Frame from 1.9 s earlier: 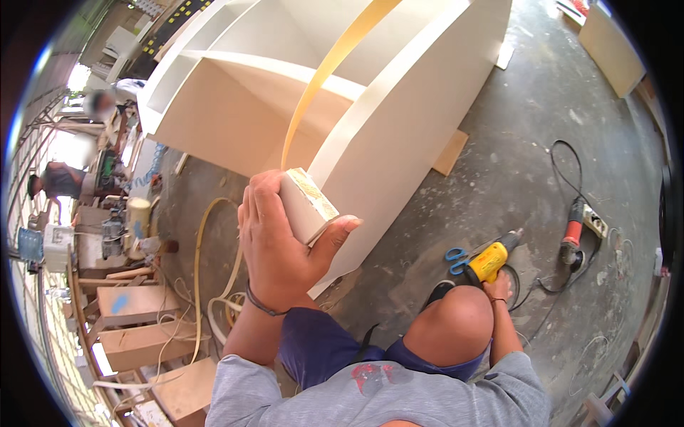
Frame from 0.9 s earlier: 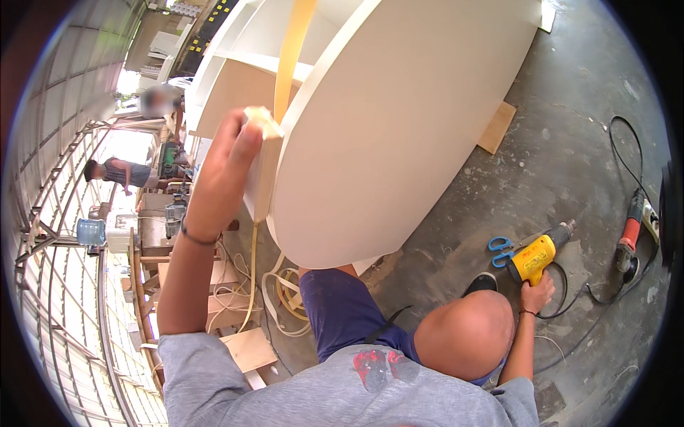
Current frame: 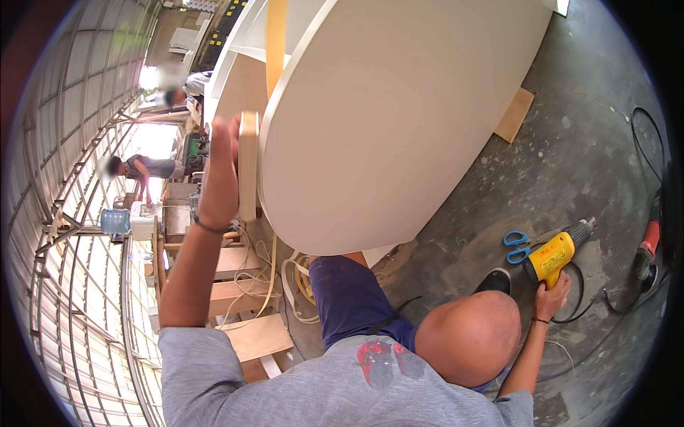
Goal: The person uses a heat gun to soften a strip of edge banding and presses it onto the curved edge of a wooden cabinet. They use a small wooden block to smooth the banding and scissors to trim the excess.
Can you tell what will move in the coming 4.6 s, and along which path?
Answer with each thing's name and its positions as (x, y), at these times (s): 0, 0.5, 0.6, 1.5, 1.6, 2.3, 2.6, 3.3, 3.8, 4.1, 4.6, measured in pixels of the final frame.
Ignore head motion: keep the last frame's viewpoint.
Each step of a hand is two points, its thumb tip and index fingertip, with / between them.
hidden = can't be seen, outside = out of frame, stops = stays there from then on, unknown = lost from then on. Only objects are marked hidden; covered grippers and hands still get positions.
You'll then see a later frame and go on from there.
small wooden block: (248, 165) (282, 236) (292, 240) (314, 258) (312, 257) (312, 255) (319, 249) (319, 251) (311, 253) (315, 250) (319, 251)
yellow heat gun: (553, 257) (635, 259) (640, 300) (199, 257) (178, 240) (105, 69) (92, 179) (139, 196) (170, 257) (108, 14) (94, 21)
left hand: (223, 123)/(261, 116) (306, 249)/(287, 220) (313, 252)/(295, 225) (318, 266)/(324, 244) (311, 265)/(321, 238) (305, 263)/(324, 236) (316, 259)/(331, 234) (317, 256)/(329, 233) (311, 256)/(326, 240) (316, 255)/(328, 239) (319, 258)/(329, 235)
right hand: (547, 283)/(563, 270) (586, 304)/(612, 272) (579, 371)/(621, 326) (273, 415)/(236, 360) (246, 403)/(210, 341) (262, 403)/(170, 193) (221, 407)/(151, 293) (242, 398)/(185, 279) (262, 407)/(217, 324) (195, 290)/(174, 20) (123, 247)/(114, 14)

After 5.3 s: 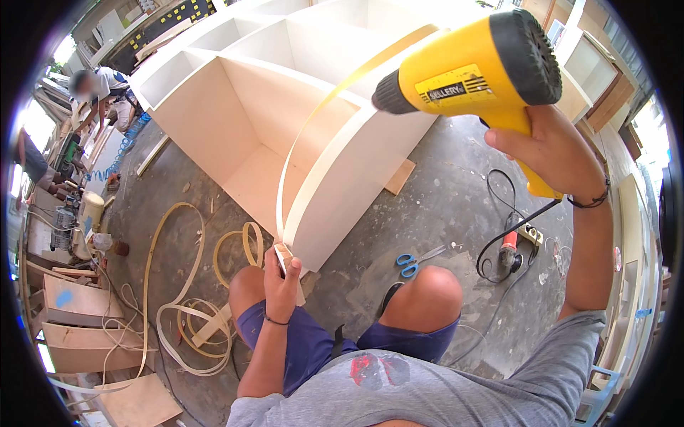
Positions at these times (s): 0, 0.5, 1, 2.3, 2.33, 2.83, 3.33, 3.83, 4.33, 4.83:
yellow heat gun: (476, 73) (466, 85) (448, 123) (475, 94) (477, 94) (461, 106) (457, 124) (448, 179) (476, 120) (475, 111)
right hand: (490, 139)/(487, 109) (484, 162)/(476, 124) (476, 194)/(469, 166) (492, 148)/(492, 121) (491, 149)/(492, 121) (485, 165)/(482, 132) (484, 190)/(478, 147) (472, 222)/(470, 191) (481, 176)/(484, 153) (484, 168)/(485, 144)

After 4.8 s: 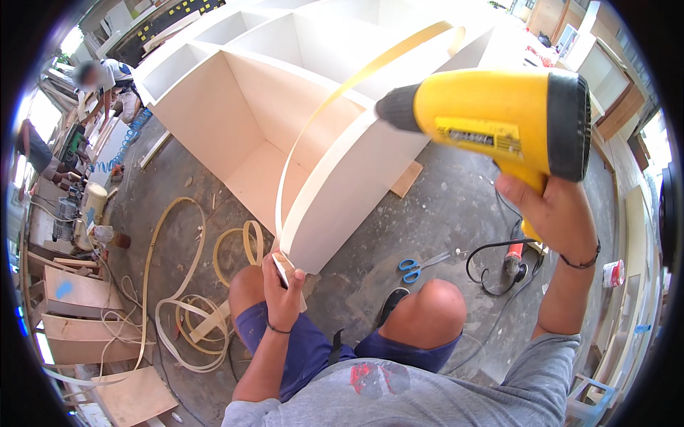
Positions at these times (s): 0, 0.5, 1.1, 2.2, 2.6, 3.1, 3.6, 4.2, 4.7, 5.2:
small wooden block: (283, 268) (283, 267) (280, 266) (280, 192) (309, 178) (321, 164) (353, 132) (340, 137) (373, 101) (325, 139)
yellow heat gun: (494, 120) (432, 203) (470, 150) (492, 202) (461, 237) (454, 237) (453, 236) (449, 241) stops
left hand: (299, 270)/(282, 250) (297, 270)/(284, 253) (292, 269)/(283, 252) (291, 203)/(267, 180) (333, 185)/(288, 172) (345, 156)/(298, 156) (378, 121)/(331, 127) (359, 115)/(329, 124) (390, 79)/(357, 100) (346, 116)/(308, 122)
right hand: (500, 186)/(502, 157) (464, 269)/(452, 232) (480, 231)/(478, 193) (486, 251)/(487, 231) (461, 262)/(478, 237) (453, 257)/(466, 235) (448, 256)/(462, 237) (446, 259)/(461, 245) stops

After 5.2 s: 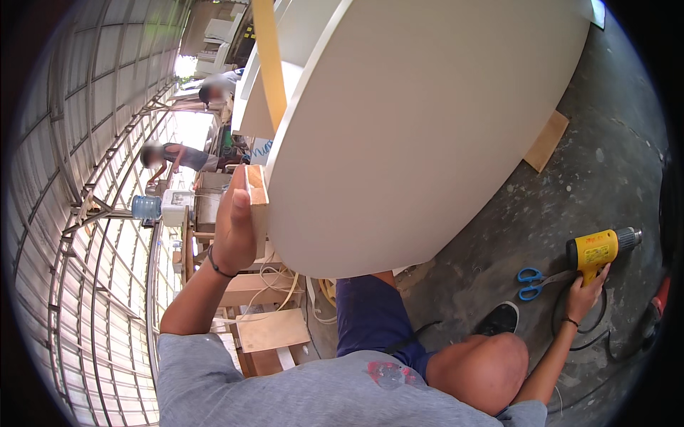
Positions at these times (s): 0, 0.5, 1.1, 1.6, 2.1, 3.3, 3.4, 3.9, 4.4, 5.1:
small wooden block: (258, 201) (272, 153) (276, 224) (291, 235) (296, 230) (305, 229) (324, 212) (336, 195) (373, 156) (375, 171)
yellow heat gun: (597, 251) (597, 254) (600, 267) (592, 274) stops
long edge banding strip: (268, 53) (268, 53) (268, 53) (277, 39) (306, 79) (339, 3) stops
left hand: (237, 189)/(270, 165) (256, 130)/(284, 137) (262, 236)/(290, 210) (284, 250)/(297, 230) (286, 239)/(297, 236) (292, 213)/(294, 221) (302, 199)/(306, 210) (313, 176)/(322, 193) (337, 127)/(350, 158) (345, 128)/(356, 159)
right hand: (586, 276)/(610, 262) (586, 278)/(609, 265) (598, 299)/(618, 281) (338, 42)/(325, 29) (354, 55)/(337, 48) (293, 227)/(319, 252) (308, 214)/(331, 244) (320, 193)/(344, 233) (355, 151)/(382, 206) (371, 155)/(404, 208)

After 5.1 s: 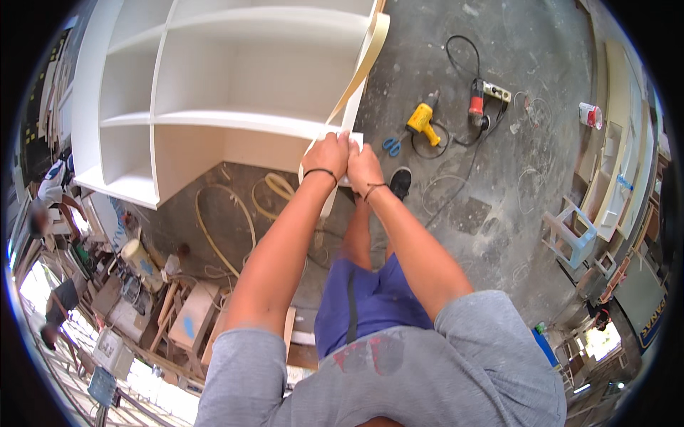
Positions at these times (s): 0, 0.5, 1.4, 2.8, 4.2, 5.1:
small wooden block: (354, 142) (401, 156) (560, 212) hidden hidden hidden
long edge banding strip: (358, 80) (347, 83) (342, 21) outside hidden hidden
left hand: (346, 133)/(335, 143) (312, 156)/(300, 149) (274, 109)/(249, 113) (313, 128)/(350, 118) unknown
right hand: (353, 137)/(361, 149) (408, 146)/(400, 148) (571, 215)/(560, 192) unknown

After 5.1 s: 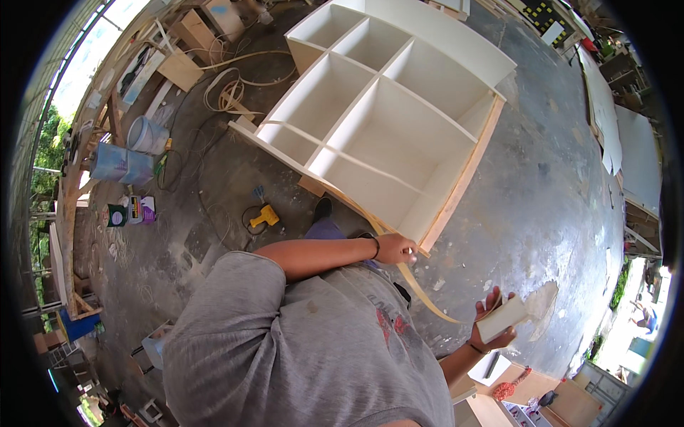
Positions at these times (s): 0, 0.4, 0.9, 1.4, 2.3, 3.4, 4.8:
small wooden block: (502, 319) (446, 279) (463, 215) (392, 203) (472, 215) (457, 206) (457, 206)
long edge banding strip: (379, 176) (362, 223) (378, 151) (386, 170) (406, 172) (409, 173) (357, 158)
left hand: (411, 258)/(411, 253) (315, 173)/(329, 176) (343, 127)/(347, 129) (351, 148)/(355, 149) (300, 125)/(300, 130) (267, 114)/(262, 118) (405, 189)/(399, 185)
right hand: (511, 326)/(511, 292) (446, 292)/(448, 273) (461, 223)/(485, 216) (387, 214)/(397, 201) (471, 218)/(480, 219) (468, 200)/(473, 206) (327, 204)/(332, 195)

